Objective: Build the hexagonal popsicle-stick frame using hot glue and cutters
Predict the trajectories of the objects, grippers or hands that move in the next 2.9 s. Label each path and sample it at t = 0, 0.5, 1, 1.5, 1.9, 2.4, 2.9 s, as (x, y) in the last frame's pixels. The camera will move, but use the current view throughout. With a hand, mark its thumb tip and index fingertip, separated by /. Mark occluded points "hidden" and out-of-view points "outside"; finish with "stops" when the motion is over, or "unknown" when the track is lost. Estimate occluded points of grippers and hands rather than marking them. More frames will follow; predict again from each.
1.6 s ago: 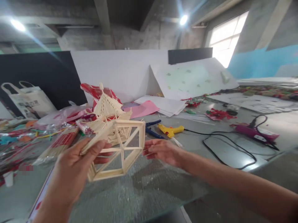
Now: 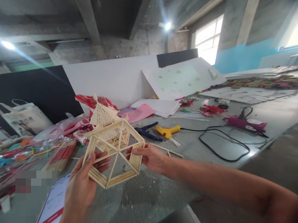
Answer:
hexagonal wooden stick frame: (117, 152) (111, 153) (133, 191) stops
left hand: (97, 153)/(99, 153) (90, 165)/(91, 161) unknown
right hand: (134, 151)/(130, 150) (154, 141)/(151, 138) (147, 162)/(143, 166) (138, 165)/(138, 167) (140, 168)/(138, 170) (144, 145)/(133, 135) (132, 140)/(123, 137)

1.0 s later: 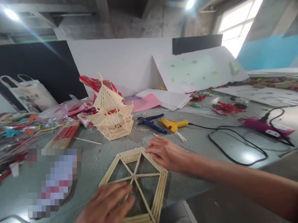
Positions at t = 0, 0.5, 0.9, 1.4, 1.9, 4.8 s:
right hand: (151, 153)/(146, 157) (141, 154)/(140, 156) (142, 158)/(140, 159) (152, 135)/(140, 124) (139, 128)/(129, 124) (149, 150)/(146, 154)

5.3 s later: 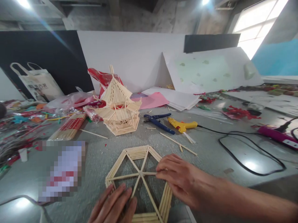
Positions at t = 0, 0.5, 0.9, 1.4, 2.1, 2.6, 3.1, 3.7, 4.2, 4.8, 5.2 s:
hexagonal wooden stick frame: (140, 178) (131, 145) (129, 155) (130, 153) (132, 154) (136, 164) (135, 171) (133, 168) stops
right hand: (169, 184)/(155, 183) (171, 147)/(164, 142) (147, 155)/(144, 151) (145, 151)/(144, 145) (146, 153)/(146, 146) (145, 151)/(146, 151) (162, 158)/(155, 157) (153, 162)/(154, 165) (155, 161)/(155, 163) (157, 163)/(156, 164) (157, 162)/(161, 166)

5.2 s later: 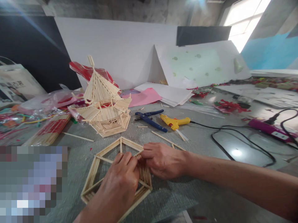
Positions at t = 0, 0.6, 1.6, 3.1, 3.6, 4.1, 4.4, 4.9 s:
hexagonal wooden stick frame: (119, 174) (119, 170) (118, 170) (118, 172) (116, 171) (110, 144) (122, 153) (125, 158)
left hand: (134, 173)/(137, 176) (131, 170)/(139, 166) (134, 176)/(140, 170) unknown
right hand: (146, 165)/(151, 169) (153, 164)/(151, 163) (157, 170)/(149, 167) (156, 169)/(142, 164) (158, 170)/(138, 161) (135, 116)/(122, 111) (134, 112)/(125, 113) (144, 127)/(131, 126)

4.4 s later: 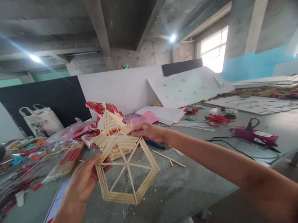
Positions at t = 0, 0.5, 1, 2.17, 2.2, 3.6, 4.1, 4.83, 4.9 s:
hexagonal wooden stick frame: (127, 166) (131, 170) (135, 172) (136, 175) (136, 175) (136, 174) (130, 154) (129, 168) (129, 170)
left hand: (101, 157)/(104, 153) (105, 162)/(107, 162) (109, 161)/(111, 162) (129, 156)/(128, 151) (129, 156)/(128, 151) (127, 156)/(127, 150) (122, 155)/(121, 151) (120, 184)/(126, 177) (120, 186)/(126, 179)
right hand: (132, 136)/(127, 137) (139, 145)/(132, 146) (138, 153)/(136, 152) (135, 156)/(133, 153) (135, 156)/(133, 153) (132, 140)/(130, 149) (145, 155)/(138, 146) (147, 174)/(148, 177) (151, 176)/(150, 176)

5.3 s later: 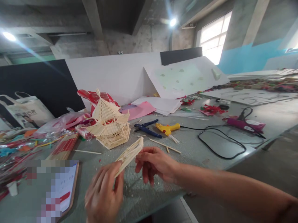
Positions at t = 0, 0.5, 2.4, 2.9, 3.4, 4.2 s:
hexagonal wooden stick frame: (128, 157) hidden (127, 181) stops
right hand: (138, 158)/(137, 163) (153, 145)/(154, 151) unknown

